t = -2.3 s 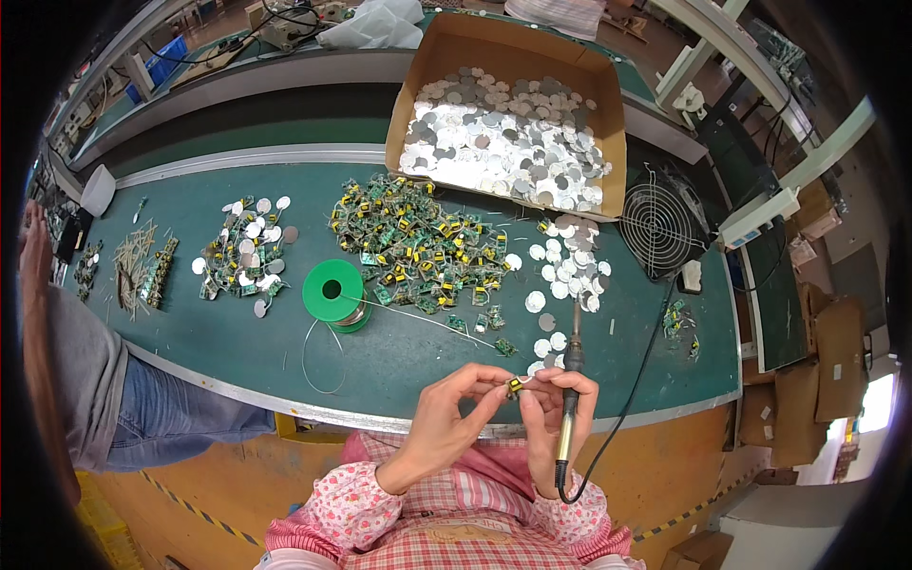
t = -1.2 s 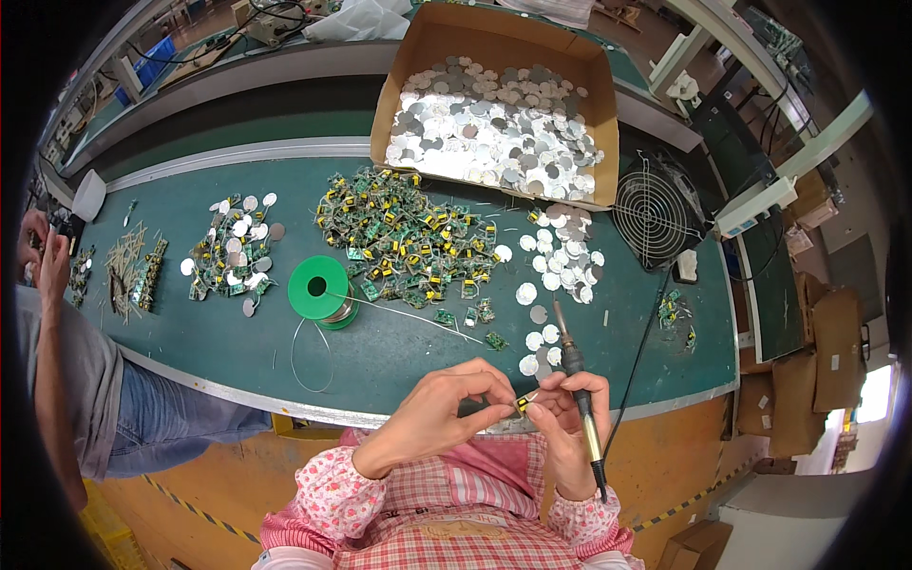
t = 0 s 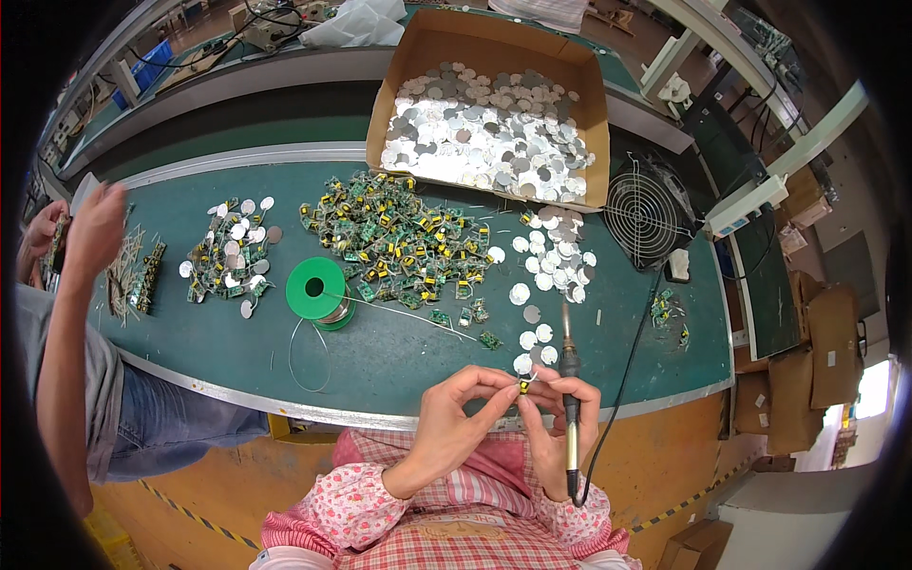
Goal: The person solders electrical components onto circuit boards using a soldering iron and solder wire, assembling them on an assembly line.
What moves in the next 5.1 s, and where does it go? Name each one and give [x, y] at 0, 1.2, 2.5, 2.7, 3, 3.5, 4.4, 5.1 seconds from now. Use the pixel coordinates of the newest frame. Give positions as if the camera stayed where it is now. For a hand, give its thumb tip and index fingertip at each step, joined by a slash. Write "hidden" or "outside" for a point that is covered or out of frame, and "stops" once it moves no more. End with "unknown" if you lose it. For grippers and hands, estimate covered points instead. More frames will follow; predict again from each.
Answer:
soldering iron: [570, 388] [572, 390] [577, 395] [580, 395] [578, 399] [560, 403] [568, 392] [562, 394]
small green circuit board: [523, 386] [525, 389] [527, 391] [531, 387] [533, 388] [525, 387] [516, 408] [509, 390]
left hand: [509, 394]/[509, 383] [523, 398]/[516, 374] [513, 381]/[509, 378] [513, 382]/[510, 379] [511, 390]/[510, 383] [509, 380]/[522, 372] [512, 414]/[522, 390] [507, 401]/[503, 368]
right hand: [522, 399]/[552, 380] [531, 410]/[557, 378] [534, 402]/[560, 383] [534, 402]/[563, 385] [540, 401]/[557, 400] [526, 404]/[538, 406] [528, 397]/[551, 384] [515, 399]/[545, 387]

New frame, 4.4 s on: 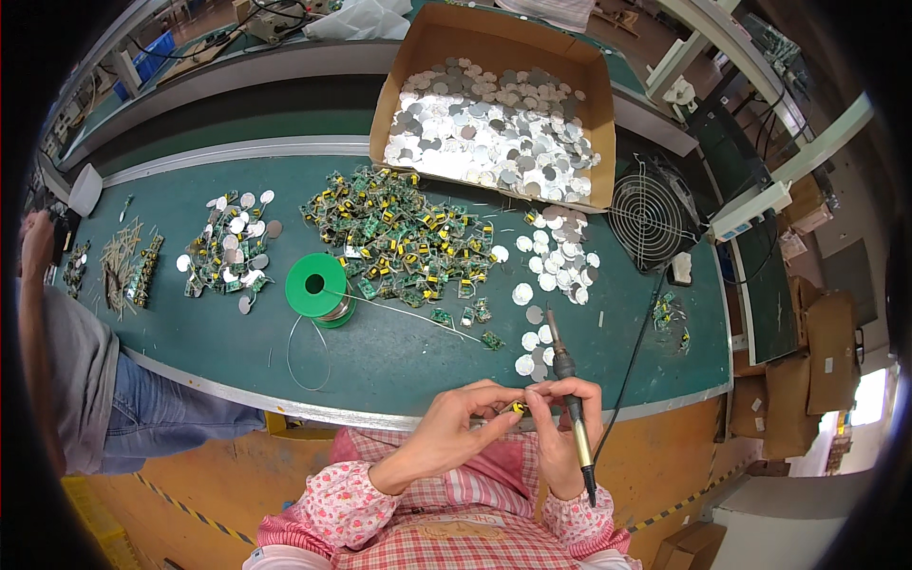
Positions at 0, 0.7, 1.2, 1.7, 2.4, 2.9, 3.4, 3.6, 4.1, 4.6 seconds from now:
soldering iron: [570, 393] [563, 395] [568, 394] [561, 395] [558, 397] [560, 435] [551, 445] [551, 444] [547, 444] [554, 440]
small green circuit board: [517, 409] [510, 391] [516, 389] [512, 389] [510, 398] [481, 382] stops
left hand: [513, 415]/[523, 391] [508, 402]/[505, 368] [515, 406]/[512, 370] [517, 395]/[506, 378] [491, 387]/[495, 381] [471, 389]/[478, 380] stops
right hand: [529, 398]/[552, 385] [516, 400]/[546, 388] [528, 395]/[553, 382] [509, 407]/[544, 390] [510, 411]/[543, 392] [541, 435]/[551, 424] [543, 440]/[546, 432] [542, 441]/[542, 434] [539, 441]/[540, 433] [534, 435]/[542, 427]

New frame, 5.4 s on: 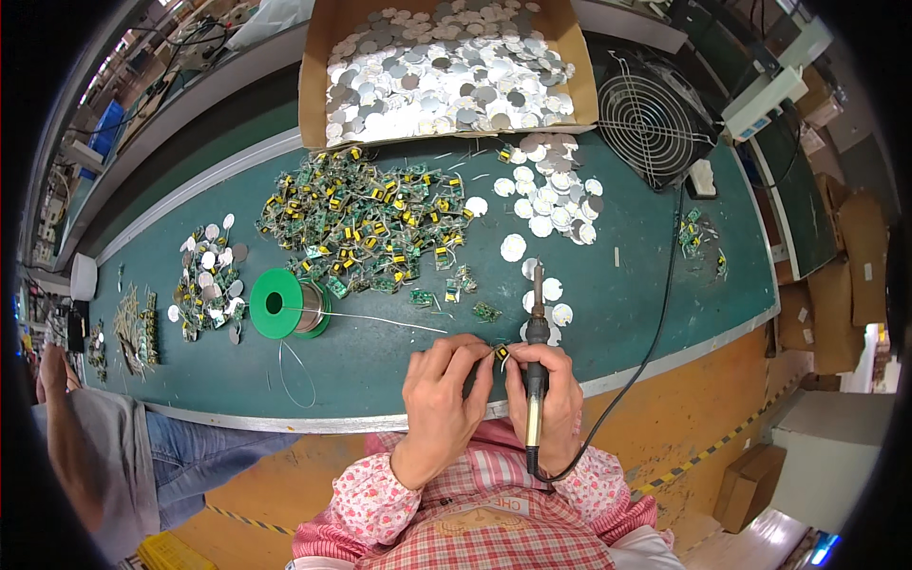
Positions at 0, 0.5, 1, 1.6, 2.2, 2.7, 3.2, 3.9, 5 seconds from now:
soldering iron: [536, 365] [546, 360] [548, 360] [542, 369] [544, 386] [605, 407] [586, 421] [573, 407] [594, 382]
small green circuit board: [502, 352] [506, 353] [508, 354] [508, 360] [502, 368] [478, 321] [475, 319] [473, 316] [483, 325]
left hand: [484, 360]/[483, 351] [489, 358]/[488, 346] [489, 362]/[491, 349] [495, 365]/[493, 353] [488, 385]/[485, 377] [471, 351]/[461, 344] [474, 346]/[462, 334] [475, 341]/[463, 334] [480, 347]/[472, 340]
right hand: [510, 362]/[524, 347] [518, 359]/[533, 350] [519, 360]/[534, 347] [519, 365]/[530, 355] [513, 395]/[516, 393] [597, 428]/[616, 392] [593, 443]/[602, 405] [569, 422]/[584, 382] [572, 383]/[580, 356]

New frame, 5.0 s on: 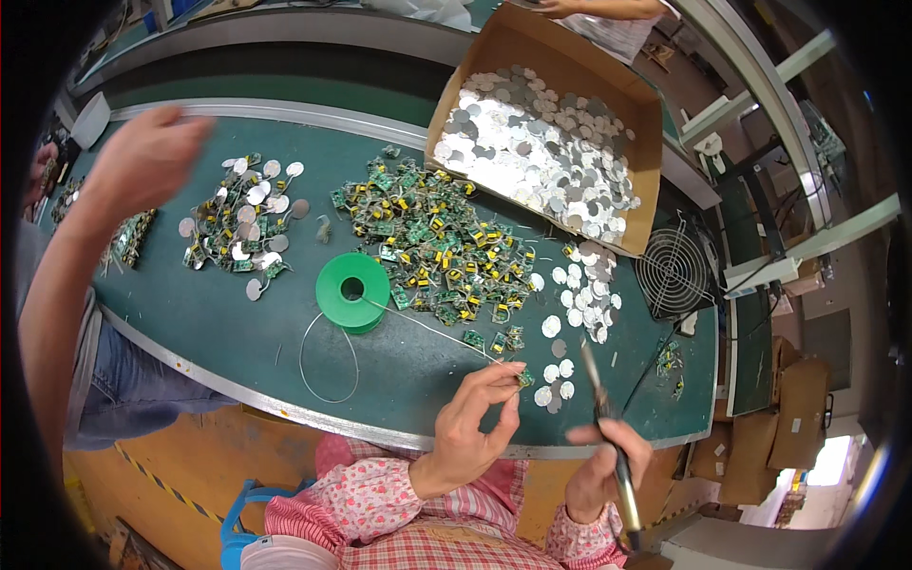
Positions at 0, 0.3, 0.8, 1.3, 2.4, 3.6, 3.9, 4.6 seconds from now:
soldering iron: [611, 439] [579, 401] [584, 421] [596, 429] [572, 425] [565, 382] [569, 392] [587, 421]
small green circuit board: [524, 379] [534, 408] [540, 437] [547, 423] [512, 413] [461, 420] [458, 420] hidden
white round LED disc: [551, 373] [551, 373] [551, 373] [551, 373] [551, 373] [549, 376] [549, 385] [546, 417]
left hand: [514, 396]/[512, 388] [514, 412]/[517, 409] [526, 430]/[528, 431] [509, 407]/[515, 403] [513, 420]/[508, 400] [500, 418]/[502, 410] [499, 418]/[498, 406] [524, 420]/[520, 413]
right hand: [597, 437]/[603, 420] [551, 409]/[573, 383] [544, 440]/[577, 408] [544, 432]/[588, 420] [516, 439]/[567, 416] [545, 378]/[561, 360] [546, 387]/[559, 376] [546, 416]/[574, 405]

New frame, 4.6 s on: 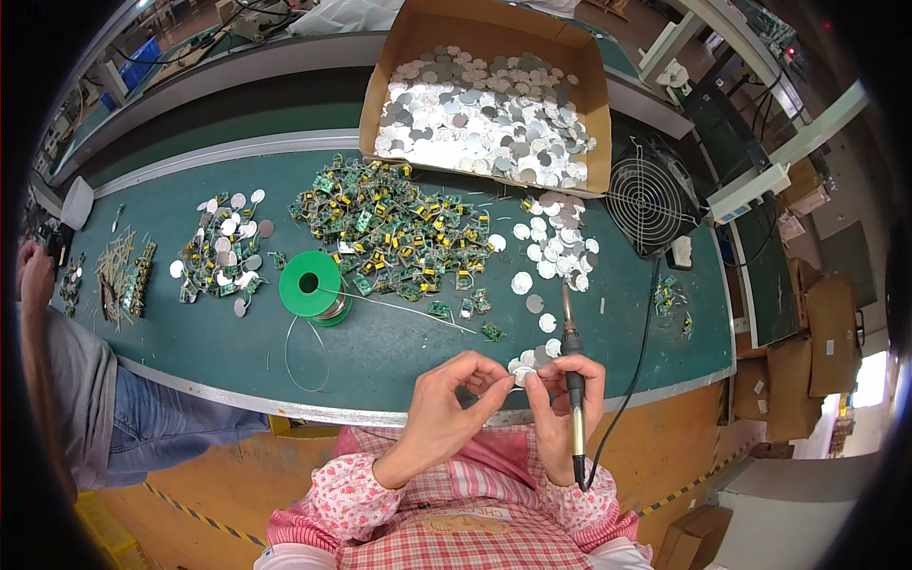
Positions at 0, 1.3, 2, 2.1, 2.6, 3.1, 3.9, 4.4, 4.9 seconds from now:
soldering iron: [574, 375] [564, 425] [543, 431] [544, 433] [557, 366] [554, 368] [549, 367] [546, 368] [555, 360]
small green circuit board: hidden hidden hidden hidden [485, 390] [476, 390] [461, 391] [465, 392] [460, 376]
white round LED disc: [524, 376] [490, 339] [489, 341] [489, 342] [512, 370] [512, 376] [509, 378] [507, 379] [502, 365]
left hand: [506, 383]/[502, 376] [477, 342]/[479, 337] [474, 343]/[479, 338] [474, 345]/[478, 341] [498, 380]/[500, 376] [500, 387]/[494, 386] [495, 389]/[490, 389] [493, 391]/[484, 387] [488, 376]/[489, 373]
right hand: [529, 376]/[557, 360] [556, 432]/[572, 414] [530, 432]/[548, 415] [528, 432]/[549, 415] [520, 371]/[548, 350] [521, 375]/[542, 354] [516, 376]/[535, 353] [514, 378]/[534, 356] [523, 367]/[542, 347]

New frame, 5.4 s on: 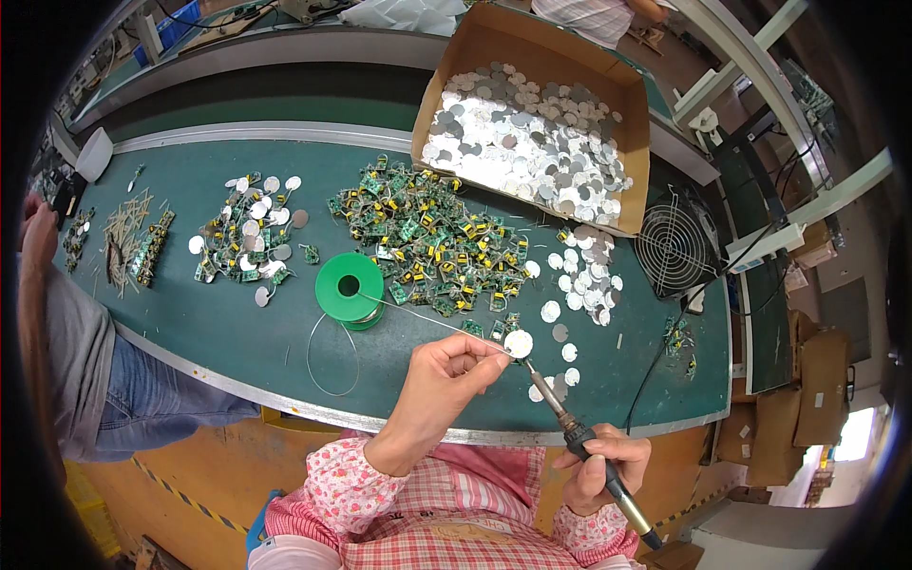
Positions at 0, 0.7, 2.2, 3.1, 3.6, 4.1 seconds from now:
soldering iron: [589, 450] [594, 451] [573, 405] [583, 418] [592, 380] [584, 373]
small green circuit board: hidden hidden [515, 396] [513, 425] [494, 402] [493, 401]
left hand: [503, 360]/[503, 356] [503, 367]/[505, 365] [514, 404]/[518, 386] [524, 435]/[522, 416] [496, 382]/[514, 390] [484, 377]/[514, 388]
right hand: [584, 453]/[597, 437] [594, 450]/[602, 434] [525, 409]/[559, 387] [542, 415]/[569, 402] [578, 364]/[592, 353] [568, 357]/[583, 344]

